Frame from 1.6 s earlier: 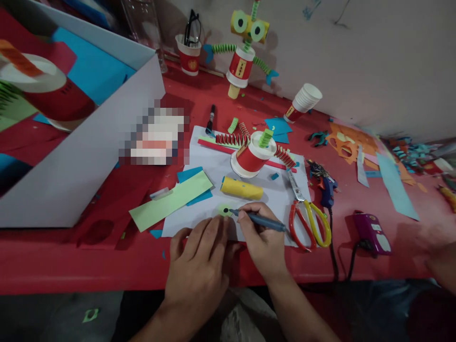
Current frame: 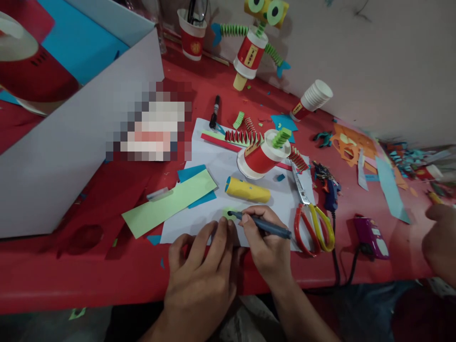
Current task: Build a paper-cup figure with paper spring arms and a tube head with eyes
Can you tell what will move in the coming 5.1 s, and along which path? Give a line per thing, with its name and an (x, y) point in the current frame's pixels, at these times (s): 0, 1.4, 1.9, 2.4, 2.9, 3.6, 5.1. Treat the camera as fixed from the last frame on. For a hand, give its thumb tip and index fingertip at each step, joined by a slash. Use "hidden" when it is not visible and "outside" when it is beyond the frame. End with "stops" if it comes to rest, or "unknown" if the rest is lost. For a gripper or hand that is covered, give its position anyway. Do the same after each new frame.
blue-gray marker pen: (262, 224) (268, 227) (305, 241) (295, 212) (299, 209) (299, 209) (287, 203)
left hand: (236, 247)/(238, 227) (236, 246)/(236, 225) (233, 265)/(246, 252) (240, 258)/(242, 243) (222, 231)/(229, 217) (199, 226)/(208, 234) (155, 210)/(140, 192)
right hand: (245, 216)/(242, 217) (248, 218)/(245, 220) (284, 221)/(277, 214) (296, 212)/(279, 192) (266, 227)/(259, 217) (299, 234)/(290, 231) (286, 211)/(287, 198)

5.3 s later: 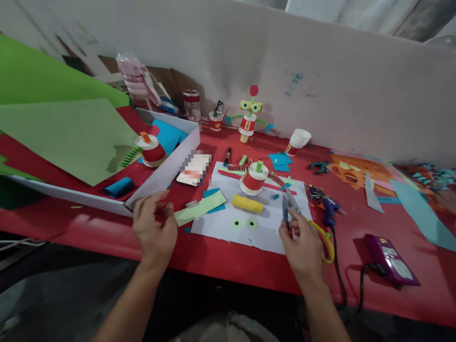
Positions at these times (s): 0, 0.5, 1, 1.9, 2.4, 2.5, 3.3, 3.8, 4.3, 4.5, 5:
blue-gray marker pen: (286, 211) (246, 228) (237, 225) (236, 237) (192, 197) (194, 196) (201, 197) stops
clear pen cap: (192, 203) (200, 202) (216, 217) (222, 236) (177, 206) hidden hidden hidden hidden hidden hidden
left hand: (173, 202)/(173, 193) (198, 204)/(202, 202) (214, 217)/(220, 215) (219, 234)/(224, 232) (173, 208)/(176, 205) (178, 207)/(180, 206) (200, 213)/(206, 218) (203, 211)/(204, 206) (231, 198)/(228, 199) (240, 198)/(234, 202) (237, 206)/(232, 208)
right hand: (284, 221)/(287, 211) (262, 239)/(252, 227) (255, 234)/(241, 223) (250, 240)/(237, 238) (260, 241)/(253, 229) (267, 242)/(259, 232) (315, 237)/(309, 237) (318, 232)/(309, 229) (324, 218)/(322, 214) (324, 222)/(324, 217) (321, 215)/(324, 210)

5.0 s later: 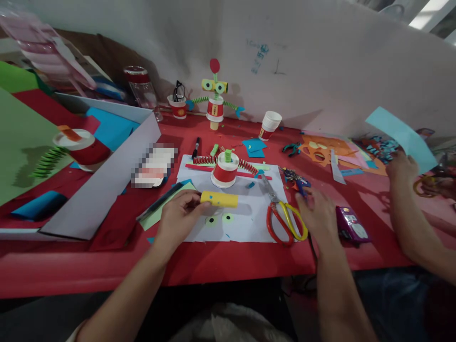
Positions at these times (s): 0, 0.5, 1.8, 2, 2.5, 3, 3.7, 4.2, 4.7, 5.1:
blue hot glue gun: (298, 184) (300, 183) (288, 223) (285, 224) (282, 224) (282, 224) (269, 228) (266, 225) (259, 223) (258, 222)
left hand: (209, 203)/(205, 205) (213, 206)/(202, 207) (217, 208)/(211, 194) (216, 205)/(210, 192) (214, 200)/(211, 190) (215, 203)/(209, 193) stops
right hand: (295, 196)/(298, 191) (297, 191)/(302, 192) (278, 238)/(268, 234) (276, 237)/(265, 235) (271, 238)/(261, 234) (270, 241)/(260, 238) (262, 244)/(254, 245) (259, 240)/(253, 246) (252, 240)/(249, 241) (251, 237)/(249, 240)

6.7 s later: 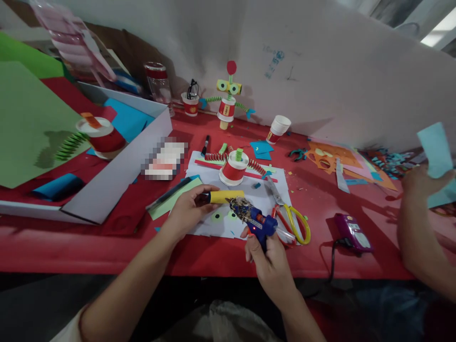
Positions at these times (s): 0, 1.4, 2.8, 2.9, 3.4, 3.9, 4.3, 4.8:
blue hot glue gun: (256, 219) hidden (267, 219) (267, 218) (268, 219) (302, 210) (312, 193) (308, 199)
left hand: (223, 205)/(218, 190) (222, 206)/(218, 191) (223, 204)/(217, 190) (223, 203)/(217, 190) (224, 203)/(218, 191) (223, 203)/(218, 191) (221, 198)/(218, 189) (218, 197)/(216, 185)

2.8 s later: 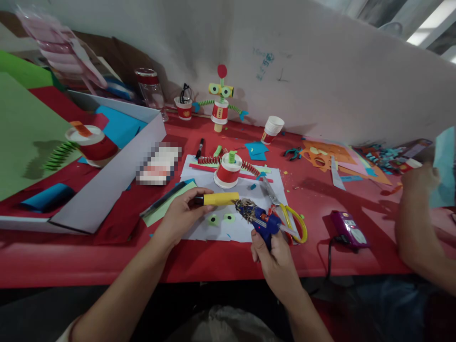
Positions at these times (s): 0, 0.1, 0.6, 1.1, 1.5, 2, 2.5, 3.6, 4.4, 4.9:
blue hot glue gun: (261, 219) (261, 218) (262, 220) (294, 209) (307, 191) (303, 198) stops
green paper eye with black pupil: (229, 218) (229, 218) (229, 218) (229, 218) (229, 218) (229, 218) (229, 218) (230, 200) stops
left hand: (217, 206)/(212, 193) (217, 206)/(212, 193) (218, 206)/(213, 194) (218, 206)/(213, 194) (215, 201)/(213, 192) stops
right hand: (254, 233)/(253, 238) (253, 232)/(253, 238) (253, 233)/(254, 238) (284, 214)/(281, 221) (297, 192)/(301, 201) (238, 224)/(236, 219) (233, 222)/(231, 214) (235, 199)/(232, 199) (235, 195)/(232, 196) (240, 194)/(239, 194)

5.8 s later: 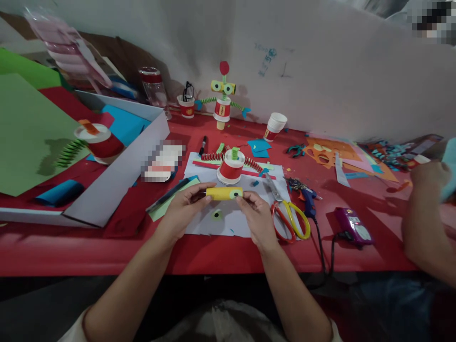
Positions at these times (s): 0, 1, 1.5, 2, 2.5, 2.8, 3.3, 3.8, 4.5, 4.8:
yellow paper tube: (224, 193) (234, 192) (232, 193) stops
green paper eye with black pupil: (217, 215) (214, 200) (224, 193) (223, 191) (223, 195) stops
left hand: (216, 195)/(215, 183) (211, 199)/(218, 200) (218, 190)/(224, 180) (220, 191)/(212, 181) (226, 194)/(212, 182) stops

